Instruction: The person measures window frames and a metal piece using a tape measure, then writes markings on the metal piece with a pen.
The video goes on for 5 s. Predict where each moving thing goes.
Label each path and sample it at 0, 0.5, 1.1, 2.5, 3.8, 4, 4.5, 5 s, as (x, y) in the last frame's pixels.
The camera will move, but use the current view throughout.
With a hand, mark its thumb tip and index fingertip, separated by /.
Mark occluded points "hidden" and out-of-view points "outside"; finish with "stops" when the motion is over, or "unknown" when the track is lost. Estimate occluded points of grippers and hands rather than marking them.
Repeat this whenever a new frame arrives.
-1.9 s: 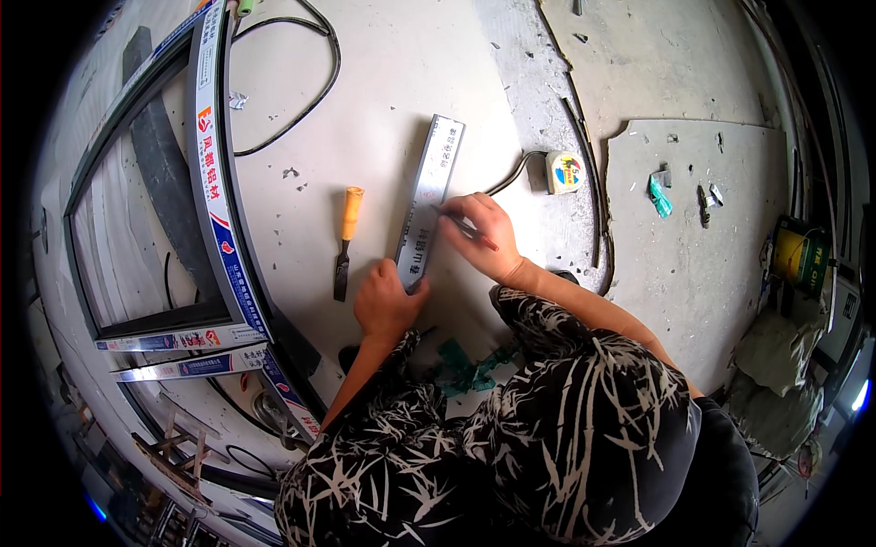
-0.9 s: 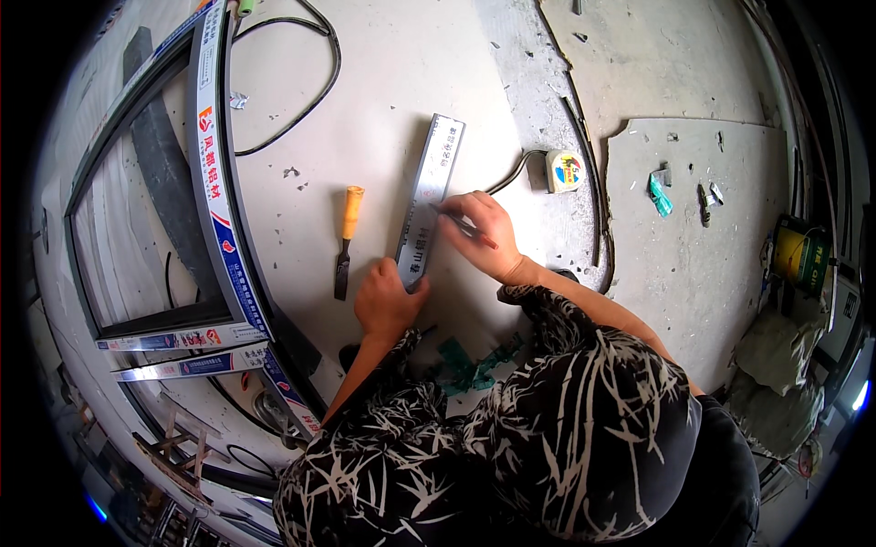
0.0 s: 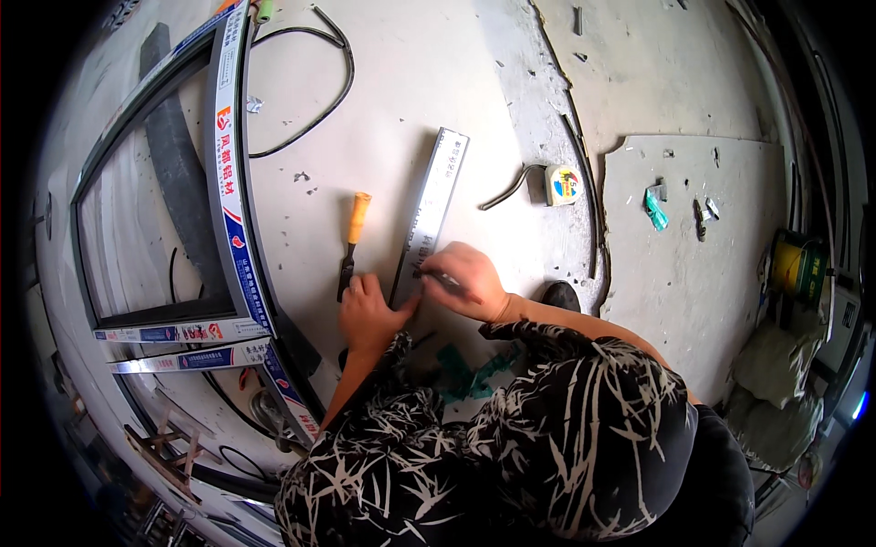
short aluminum profile with printed film: (431, 215) (431, 215) (423, 210) (427, 210) (422, 210) (418, 209) stops
red and black marker pen: (446, 282) (437, 278) (414, 268) (415, 270) (418, 261) (433, 238) (460, 219) (464, 210)
left hand: (417, 292)/(376, 288) (409, 308)/(380, 284) (393, 301)/(364, 278) stops
right hand: (430, 281)/(429, 270) (422, 277)/(421, 264) (396, 274)/(388, 259) (401, 273)/(400, 260) (401, 265)/(407, 253) (415, 239)/(420, 225) (446, 213)/(446, 198) (454, 207)/(455, 192)

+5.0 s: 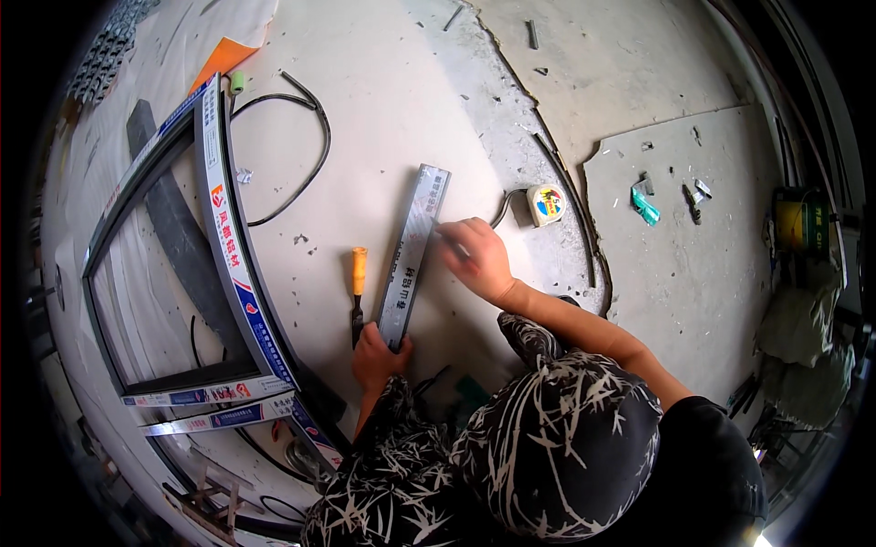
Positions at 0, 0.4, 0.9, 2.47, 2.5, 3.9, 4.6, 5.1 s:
red and black marker pen: (456, 248) (454, 248) (452, 249) (420, 324) stops
right hand: (446, 245)/(444, 232) (447, 247)/(440, 231) (442, 246)/(440, 233) (407, 327)/(399, 315) (408, 327)/(399, 315) (412, 320)/(409, 308) stops

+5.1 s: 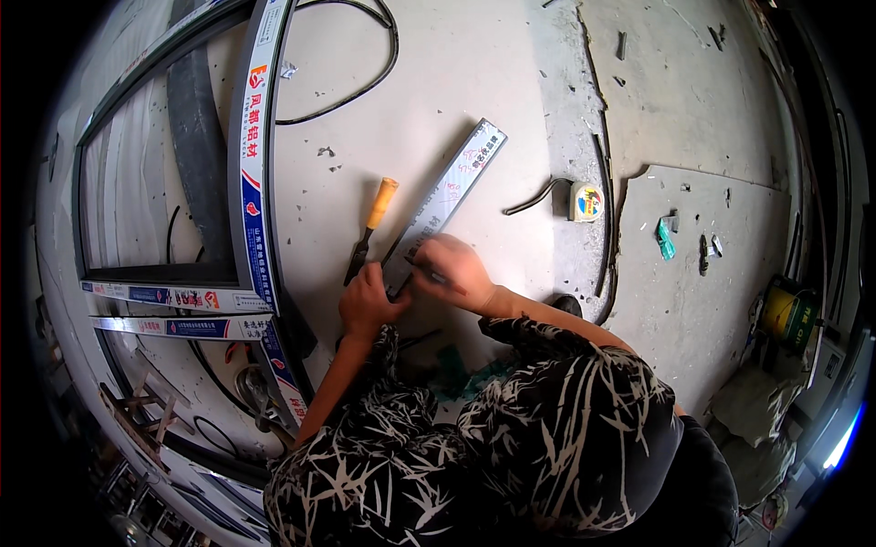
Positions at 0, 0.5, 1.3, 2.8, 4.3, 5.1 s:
left hand: (406, 288)/(377, 270) (393, 287)/(372, 263) (395, 280)/(372, 250) stops

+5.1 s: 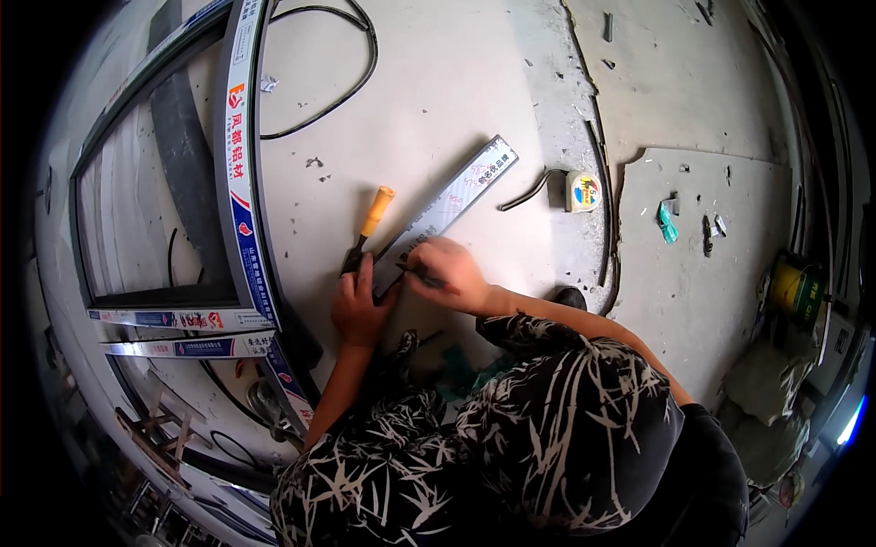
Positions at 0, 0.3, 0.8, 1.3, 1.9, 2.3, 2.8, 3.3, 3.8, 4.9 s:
short aluminum profile with printed film: (441, 213) (440, 213) (441, 213) (441, 213) (441, 213) (440, 213) (438, 211) (436, 209) (438, 206) (413, 192)
red and black marker pen: (424, 276) (423, 277) (427, 276) (424, 276) (424, 276) (424, 273) (427, 274) (422, 271) (429, 257) (447, 280)
right hand: (414, 278)/(418, 266) (411, 278)/(419, 268) (414, 277)/(420, 267) (413, 277)/(420, 268) (415, 278)/(421, 269) (415, 274)/(422, 265) (415, 277)/(421, 266) (408, 274)/(416, 264) (413, 261)/(418, 248) (429, 283)/(437, 270)

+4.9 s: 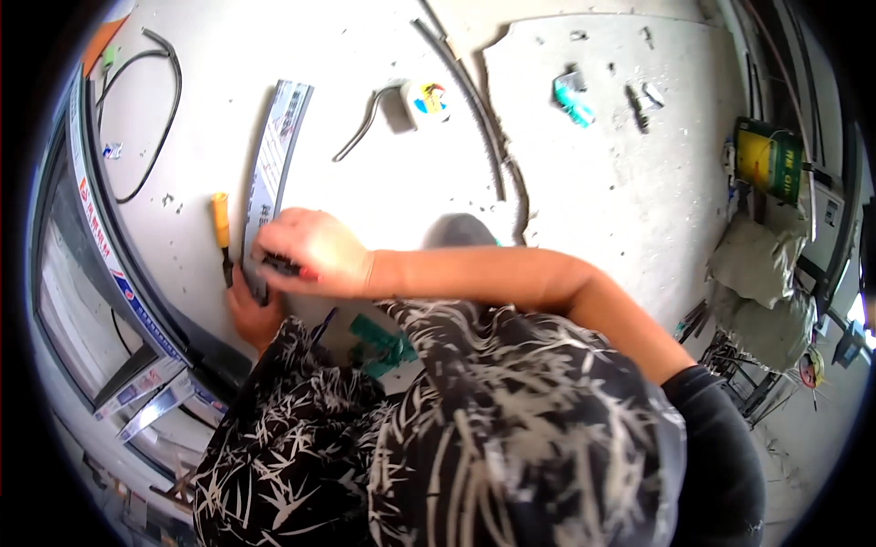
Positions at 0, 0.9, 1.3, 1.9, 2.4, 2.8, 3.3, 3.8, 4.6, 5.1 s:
short aluminum profile with printed film: (271, 175) (259, 190) (262, 188) (265, 183) (264, 187) (262, 191) (262, 189) (263, 190) (243, 205) (243, 205)
red and black marker pen: (285, 265) (286, 255) (284, 257) (284, 261) (284, 257) (288, 257) (287, 256) (295, 244) (266, 272) (277, 308)
left hand: (271, 276)/(237, 264) (279, 271)/(242, 251) (281, 271)/(245, 250) (281, 272)/(243, 252) (281, 271)/(244, 251) (280, 270)/(244, 252) (280, 271)/(244, 251) (281, 271)/(245, 250) (254, 299)/(249, 283) (221, 298)/(240, 276)
right hand: (269, 275)/(269, 260) (272, 261)/(266, 250) (274, 262)/(270, 251) (272, 264)/(274, 252) (273, 263)/(267, 249) (276, 262)/(272, 250) (276, 260)/(276, 249) (279, 249)/(279, 239) (257, 283)/(257, 273) (266, 319)/(261, 311)

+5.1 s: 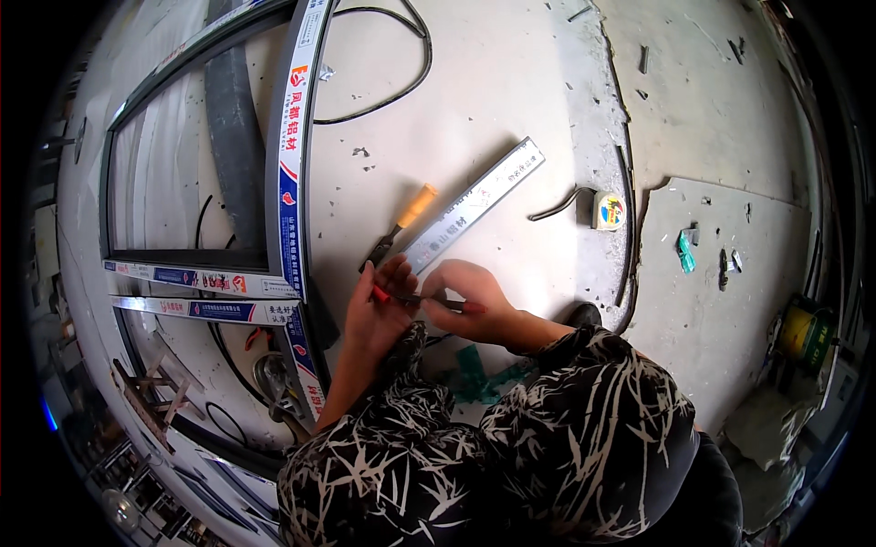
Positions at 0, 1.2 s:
left hand: (365, 265)/(399, 259) (414, 298)/(441, 299)
right hand: (429, 306)/(434, 298) (438, 323)/(439, 315)

